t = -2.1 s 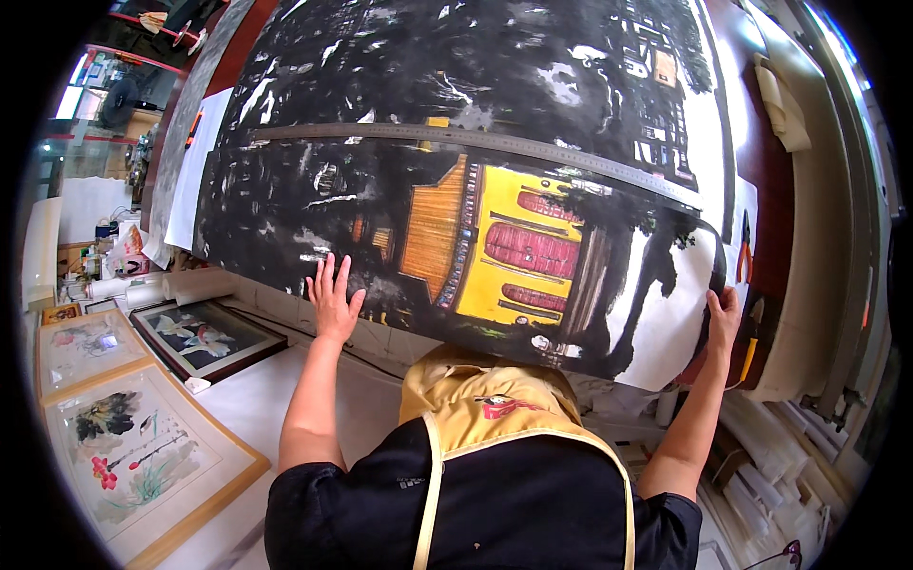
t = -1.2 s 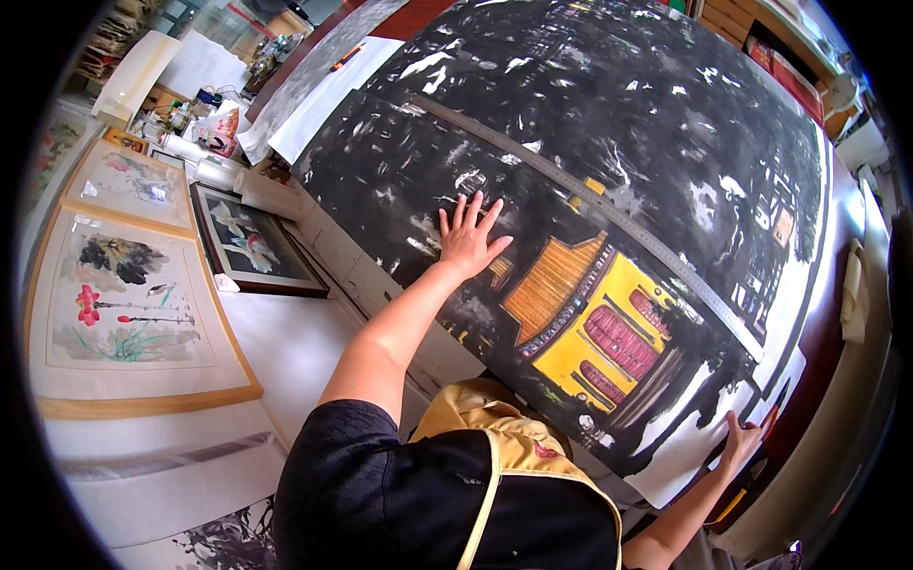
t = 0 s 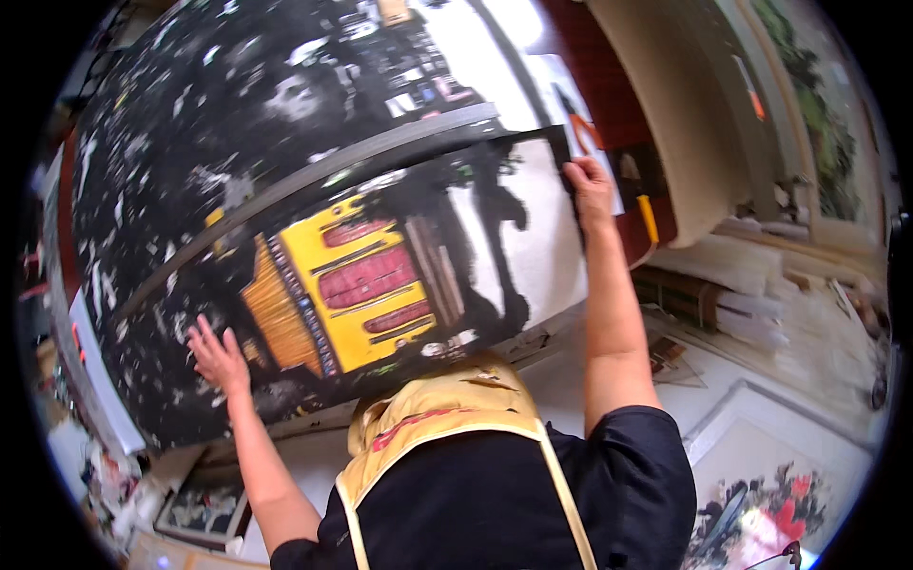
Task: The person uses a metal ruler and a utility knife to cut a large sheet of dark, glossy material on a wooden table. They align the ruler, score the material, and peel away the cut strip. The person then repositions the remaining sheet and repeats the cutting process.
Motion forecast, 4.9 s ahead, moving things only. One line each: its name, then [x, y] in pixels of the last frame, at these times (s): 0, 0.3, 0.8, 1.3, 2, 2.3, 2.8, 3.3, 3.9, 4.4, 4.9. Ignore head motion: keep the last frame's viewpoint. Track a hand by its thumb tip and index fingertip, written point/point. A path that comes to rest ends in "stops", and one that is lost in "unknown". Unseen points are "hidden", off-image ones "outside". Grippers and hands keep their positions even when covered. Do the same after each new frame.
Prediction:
black painted sheet with yellow temple: [292, 306] [279, 318] [287, 319] [304, 305] [300, 303] [286, 309] [289, 292] [322, 261] [325, 258] [328, 255] [286, 298]
left hand: [225, 331]/[200, 318] [227, 333]/[200, 321] [238, 331]/[208, 317] [224, 293]/[194, 282] [227, 291]/[194, 277] [232, 276]/[207, 255] [502, 204]/[505, 160] [496, 205]/[501, 162] unknown
right hand: [566, 165]/[569, 163] [590, 177]/[593, 170] [569, 162]/[575, 165] [580, 156]/[586, 159] [577, 162]/[580, 167] [566, 165]/[576, 168] [554, 170]/[564, 175] [556, 171]/[564, 179] [558, 171]/[566, 179] [559, 173]/[566, 181] [532, 164]/[527, 145]

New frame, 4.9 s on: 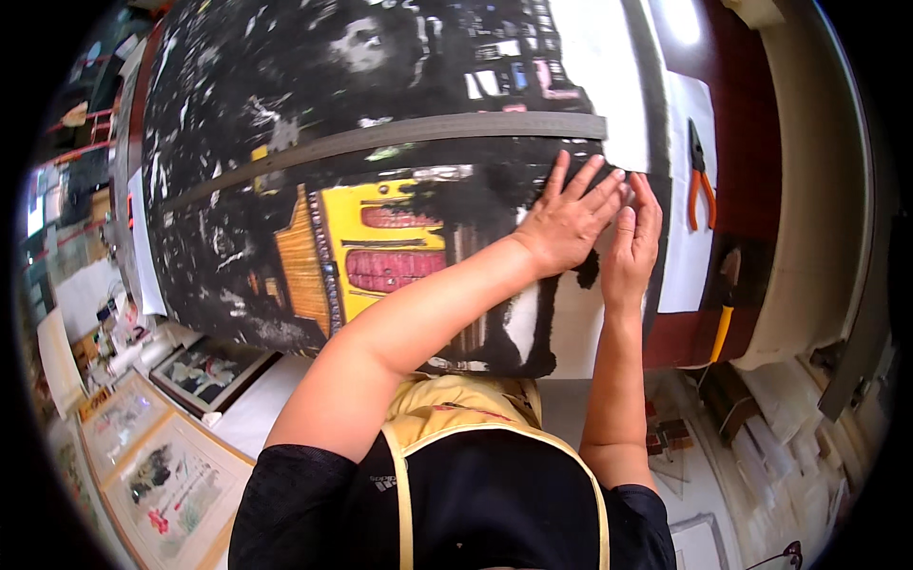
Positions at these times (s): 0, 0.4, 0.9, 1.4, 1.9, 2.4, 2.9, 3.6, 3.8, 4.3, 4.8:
black painted sheet with yellow temple: [304, 264] [310, 262] [326, 266] [344, 267] [352, 263] [352, 267] [338, 263] [330, 258] [328, 261] [353, 249] [324, 260]
left hand: [601, 220]/[622, 190] [503, 235]/[499, 175] [299, 233]/[272, 201] [296, 233]/[272, 202] [296, 233]/[271, 202] [294, 233]/[271, 202] [297, 231]/[274, 201] stops
right hand: [629, 208]/[633, 179] [602, 199]/[635, 168] [623, 198]/[651, 169] [635, 197]/[659, 169] [631, 197]/[658, 169] [631, 197]/[657, 171] [626, 194]/[655, 168] [620, 187]/[646, 161] stops

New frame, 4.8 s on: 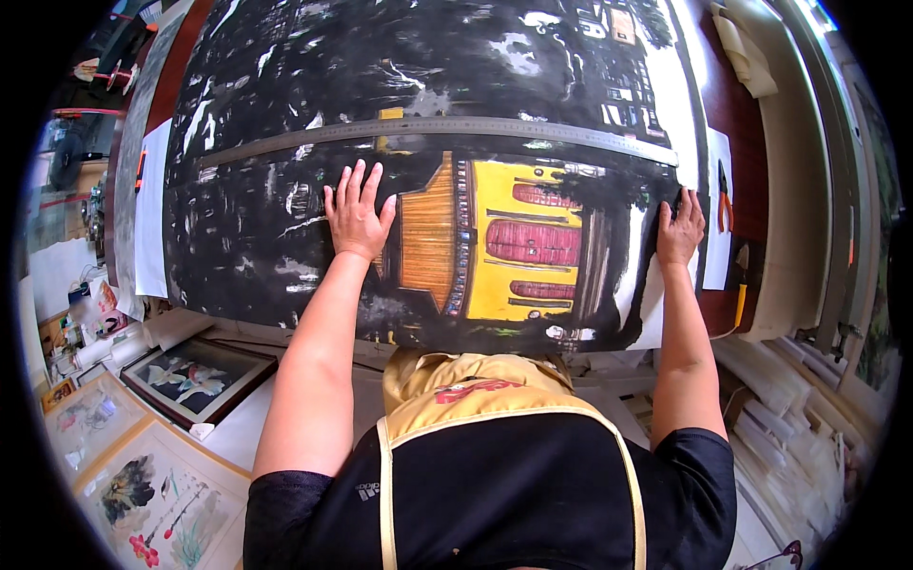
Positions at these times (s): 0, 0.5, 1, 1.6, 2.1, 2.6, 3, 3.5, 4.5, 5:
black painted sheet with yellow temple: [421, 239] [423, 246] [430, 258] [425, 264] [405, 264] [443, 254] [457, 246] [452, 248] [463, 251] [450, 241]
right hand: [665, 204]/[686, 187] [667, 206]/[686, 188] [670, 209]/[689, 190] [669, 214]/[687, 192] [663, 211]/[686, 192] [605, 209]/[615, 179] [521, 198]/[522, 160] [518, 181]/[516, 143] [548, 182]/[539, 147] [457, 149]/[455, 127]

